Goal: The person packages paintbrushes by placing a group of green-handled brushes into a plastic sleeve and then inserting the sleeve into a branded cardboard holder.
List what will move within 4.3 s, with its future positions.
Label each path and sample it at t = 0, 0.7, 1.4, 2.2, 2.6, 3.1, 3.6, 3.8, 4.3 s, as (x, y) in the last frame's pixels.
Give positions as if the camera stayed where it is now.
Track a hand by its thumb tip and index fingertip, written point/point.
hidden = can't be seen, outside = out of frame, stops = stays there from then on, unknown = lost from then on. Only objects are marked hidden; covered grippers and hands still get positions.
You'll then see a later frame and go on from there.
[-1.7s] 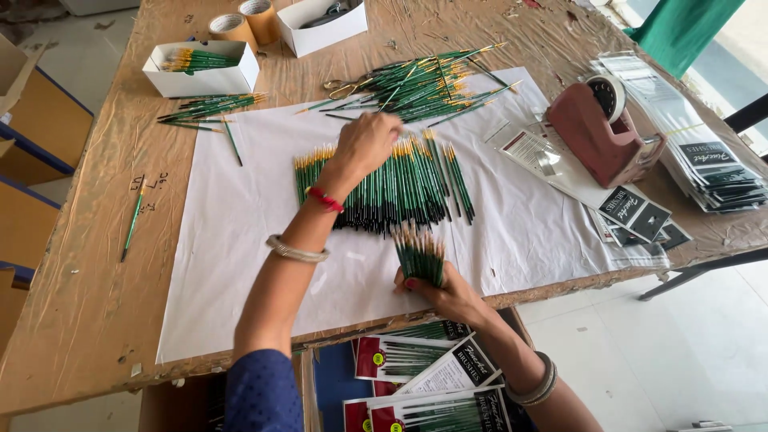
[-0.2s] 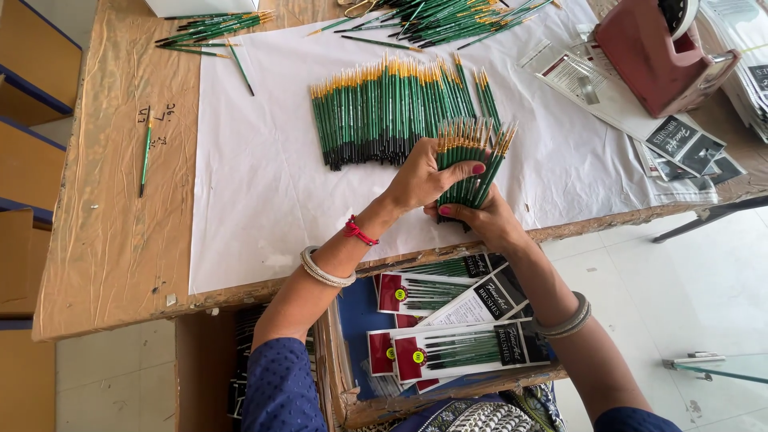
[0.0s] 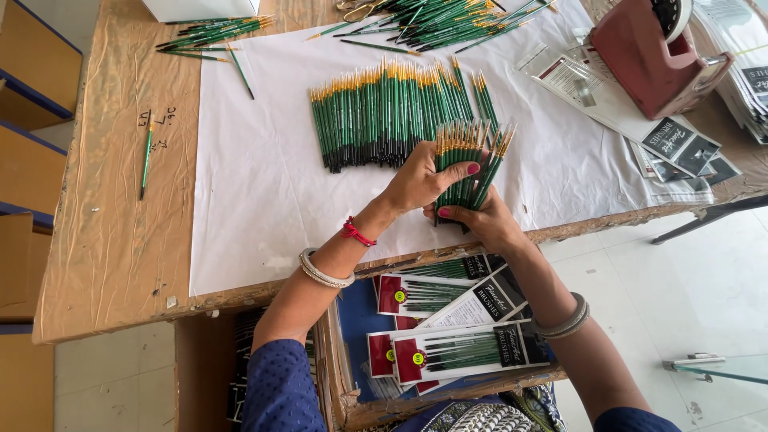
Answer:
bunch of green paintbrushes: (468, 170) (483, 165) (481, 169) (467, 166) (460, 164) (429, 156) (431, 155) (420, 184) (173, 223)
left hand: (477, 168)/(486, 157) (456, 141)/(455, 132) (466, 150)/(461, 149) (447, 134)/(453, 138) (444, 131)/(452, 145) (441, 133)/(448, 143) (446, 131)/(453, 137) (442, 181)/(434, 188) (218, 209)/(190, 186)
right hand: (441, 208)/(434, 199) (447, 199)/(446, 188) (451, 201)/(442, 181) (450, 202)/(441, 180) (447, 203)/(437, 186) (447, 197)/(434, 184) (452, 194)/(437, 184) (467, 175)/(451, 179) (467, 80)/(491, 86)

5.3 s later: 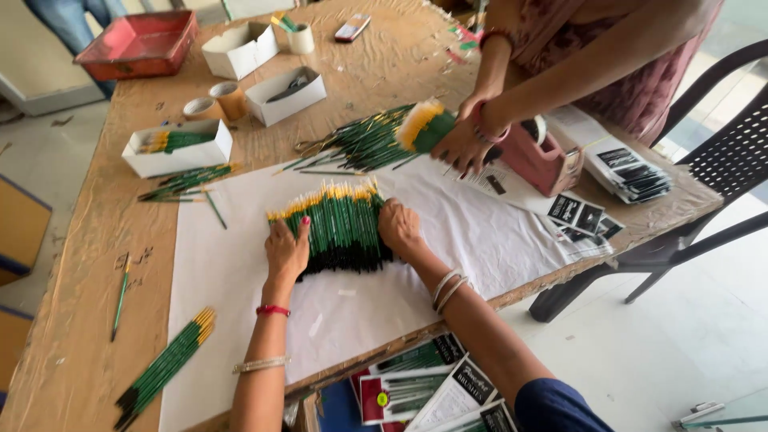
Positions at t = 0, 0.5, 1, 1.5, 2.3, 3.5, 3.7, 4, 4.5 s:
bunch of green paintbrushes: hidden hidden (447, 257) (486, 203) (504, 182) (398, 269) stops
left hand: (306, 226)/(277, 222) (305, 235)/(276, 231) (363, 248)/(341, 214) (394, 276)/(386, 237) (377, 258)/(373, 233) (412, 295)/(410, 281) (412, 294)/(410, 282) (410, 290)/(414, 271) (410, 293)/(410, 280)
right hand: (384, 211)/(389, 213) (383, 228)/(385, 217) (432, 276)/(423, 279) (483, 226)/(496, 229) (478, 212)/(479, 206) (391, 307)/(386, 298) (394, 303)/(386, 296) (392, 298)/(385, 281) (391, 305)/(386, 293)

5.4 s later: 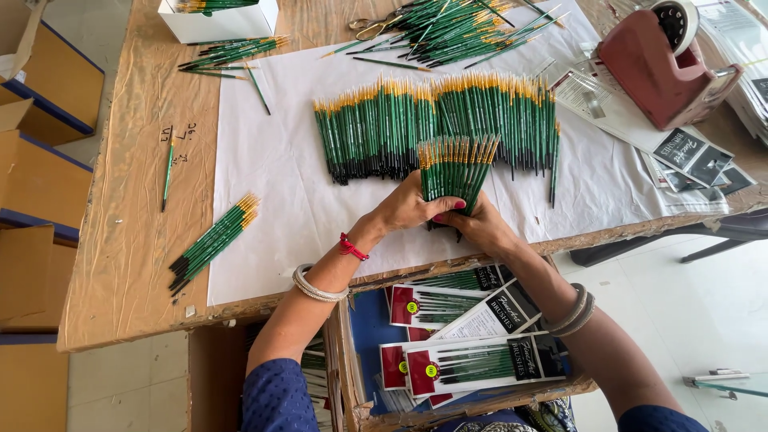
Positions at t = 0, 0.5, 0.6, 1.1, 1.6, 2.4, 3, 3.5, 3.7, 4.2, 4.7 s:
bunch of green paintbrushes: (455, 179) (461, 172) (463, 172) (462, 172) (462, 175) (452, 175) (413, 163) (420, 155) (381, 166) (275, 217) (283, 219)
bunch of green paintbrushes: hidden hidden hidden hidden hidden hidden (468, 174) (475, 170) (496, 163) (548, 100) (543, 109)
left hand: (461, 205)/(464, 194) (424, 152)/(427, 161) (424, 150)/(431, 146) (436, 156)/(434, 150) (429, 154)/(437, 153) (452, 165)/(448, 164) (431, 152)/(437, 151) (437, 154)/(442, 152) (398, 154)/(400, 157) (310, 220)/(277, 204) (307, 228)/(277, 205)
right hand: (437, 215)/(433, 205) (436, 209)/(435, 192) (436, 209)/(435, 194) (437, 210)/(438, 196) (441, 207)/(432, 193) (439, 213)/(428, 189) (438, 213)/(425, 195) (439, 202)/(426, 190) (462, 177)/(449, 186) (523, 114)/(518, 125) (531, 114)/(556, 117)

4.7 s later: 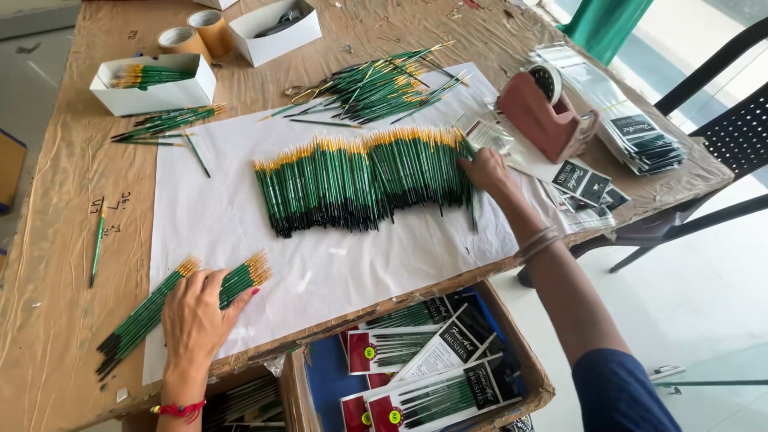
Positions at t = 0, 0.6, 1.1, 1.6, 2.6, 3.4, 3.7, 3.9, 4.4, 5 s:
bunch of green paintbrushes: (228, 286) (224, 290) (207, 306) stops
bunch of green paintbrushes: (468, 154) (483, 121) (412, 235) (406, 232) (394, 237) (387, 240) stops
left hand: (255, 291)/(221, 271) (248, 290)/(218, 273) (341, 258)/(343, 236) (409, 251)/(412, 233) (412, 267)/(417, 248) (409, 269)/(416, 256) (408, 269)/(414, 259) (409, 270)/(415, 258) (327, 223)/(356, 213) (368, 237)/(365, 228)
right hand: (459, 159)/(480, 160) (479, 139)/(488, 131) (392, 252)/(382, 259) (392, 263)/(387, 258) (388, 276)/(384, 266) (385, 278)/(381, 260) (384, 278)/(382, 276) (383, 278)/(380, 276) (379, 278)/(367, 274) (380, 279)/(367, 273)

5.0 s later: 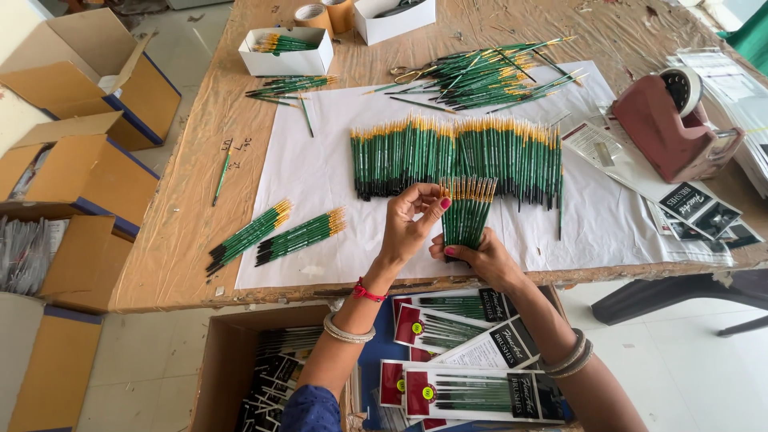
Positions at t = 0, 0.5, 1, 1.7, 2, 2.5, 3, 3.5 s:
bunch of green paintbrushes: (466, 215) (463, 216) (464, 216) (463, 219) (467, 220) (472, 217) (482, 216) (483, 217)
left hand: (448, 204)/(447, 196) (456, 210)/(459, 211) (459, 215)/(460, 213) (476, 245)/(480, 234) (455, 230)/(412, 159) (381, 387)/(383, 374) (445, 207)/(435, 176) (486, 245)/(491, 235)
right hand: (449, 249)/(438, 241) (446, 250)/(437, 249) (447, 251)/(439, 249) (451, 254)/(451, 240) (448, 255)/(441, 253) (451, 252)/(439, 246) (457, 250)/(448, 244) (467, 253)/(462, 246)

